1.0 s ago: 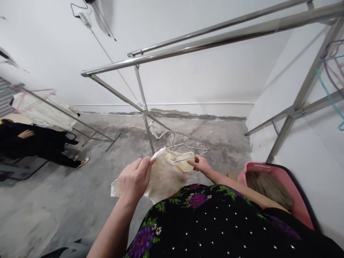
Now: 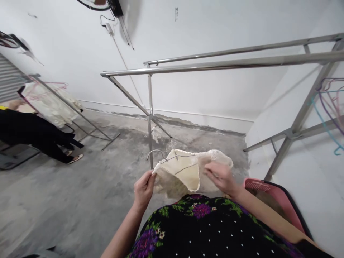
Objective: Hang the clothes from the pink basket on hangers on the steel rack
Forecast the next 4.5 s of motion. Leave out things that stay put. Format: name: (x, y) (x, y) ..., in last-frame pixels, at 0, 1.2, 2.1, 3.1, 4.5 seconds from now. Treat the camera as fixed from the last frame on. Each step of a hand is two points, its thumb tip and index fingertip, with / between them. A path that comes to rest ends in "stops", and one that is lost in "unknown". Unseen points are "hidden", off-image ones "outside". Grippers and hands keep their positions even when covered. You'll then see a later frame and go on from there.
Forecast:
cream short-sleeved top: (185, 174) (184, 190) (147, 192) (138, 183) (123, 158)
white wire hanger: (166, 161) (182, 164) (141, 164) (142, 163) (132, 141)
left hand: (155, 175)/(157, 174) (157, 176)/(155, 180) (114, 183)/(114, 188) (112, 173)/(115, 173) (109, 141)/(113, 139)
right hand: (205, 172)/(203, 170) (207, 167)/(208, 170) (185, 166)/(183, 166) (165, 168)/(164, 173) (144, 154)/(144, 155)

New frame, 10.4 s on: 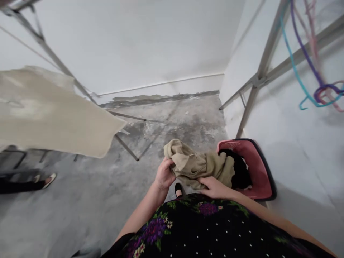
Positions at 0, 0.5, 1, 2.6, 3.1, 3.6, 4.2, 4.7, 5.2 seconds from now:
khaki shirt: (198, 166) (124, 189) (105, 196) hidden (114, 198) (94, 210) (100, 202) (108, 195) (113, 192)
purple hanger: (311, 61) (311, 61) (311, 61) outside (250, 42) (131, 190) (106, 195) (132, 174) (133, 176)
left hand: (177, 162)/(177, 154) (106, 187)/(118, 182) (84, 191)/(92, 182) unknown
right hand: (199, 190)/(196, 190) (160, 170)/(165, 159) (124, 171)/(126, 162) outside (275, 47)/(276, 37) (132, 177)/(140, 176) (103, 182)/(112, 182) (112, 170)/(129, 167) (115, 174)/(131, 172)

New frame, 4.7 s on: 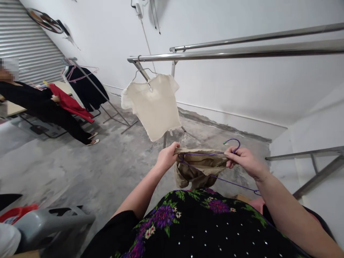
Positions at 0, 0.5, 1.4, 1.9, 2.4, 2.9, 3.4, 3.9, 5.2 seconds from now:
purple hanger: (221, 165) (217, 166) (213, 165) (220, 165) (226, 165) (218, 162) (207, 156) (202, 152) (195, 150)
left hand: (176, 155)/(179, 149) (174, 159)/(177, 155) (188, 163)/(190, 163) (193, 165)/(187, 164) (188, 154)/(187, 157) (186, 152)/(184, 155) (192, 151)/(187, 155) (189, 147)/(188, 150) (180, 150)/(183, 149)
right hand: (224, 154)/(226, 158) (221, 157)/(223, 163) (215, 159)/(217, 166) (216, 160)/(218, 166) (229, 167)/(223, 163) (239, 168)/(232, 168) (231, 165)/(226, 168) (224, 178)/(225, 176) (238, 166)/(235, 165)

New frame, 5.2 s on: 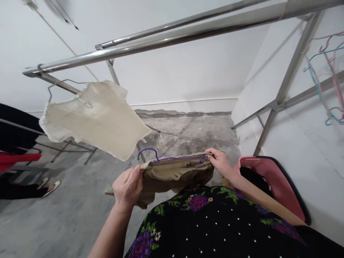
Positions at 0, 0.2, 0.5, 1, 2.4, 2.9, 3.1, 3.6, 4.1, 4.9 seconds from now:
khaki shirt: (172, 177) (169, 176) (170, 177) (169, 177) (179, 172) (165, 183) (168, 183) (146, 191) (119, 206) (112, 220)
purple hanger: (160, 161) (159, 159) (158, 160) (156, 159) (182, 154) (173, 163) (166, 165) (132, 169) (116, 182) (118, 193)
left hand: (140, 171)/(143, 168) (138, 171)/(141, 168) (138, 172)/(141, 169) (137, 173)/(140, 171) (134, 174)/(137, 174) (132, 171)/(134, 167) (139, 174)/(142, 177) (96, 188)/(103, 188) (74, 207)/(83, 204) (79, 213)/(90, 208)
right hand: (207, 156)/(205, 155) (202, 157)/(202, 156) (203, 152)/(204, 150) (206, 149)/(206, 147) (209, 159)/(202, 156) (199, 168)/(194, 168) (192, 170)/(187, 170) (179, 169)/(178, 161) (156, 177)/(153, 170) (137, 202)/(141, 203)

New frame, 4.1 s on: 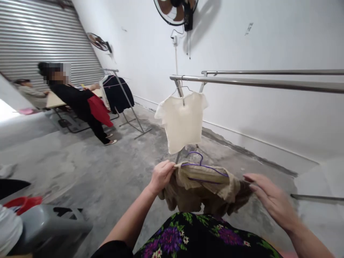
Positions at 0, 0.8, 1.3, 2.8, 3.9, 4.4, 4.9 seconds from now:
khaki shirt: (204, 190) (194, 196) (215, 183) (190, 130) (192, 130) (194, 128) (202, 120)
purple hanger: (201, 169) (201, 178) (223, 168) (204, 94) (201, 93) stops
left hand: (174, 168)/(175, 169) (174, 174)/(175, 175) (199, 160)/(200, 159) (191, 155)/(187, 138) (182, 146)/(183, 146) (182, 151)/(181, 153) (185, 115)/(183, 110)
right hand: (249, 188)/(242, 180) (226, 199)/(221, 201) (246, 187)/(242, 191) (195, 100)/(195, 104) (192, 130)/(196, 126) unknown

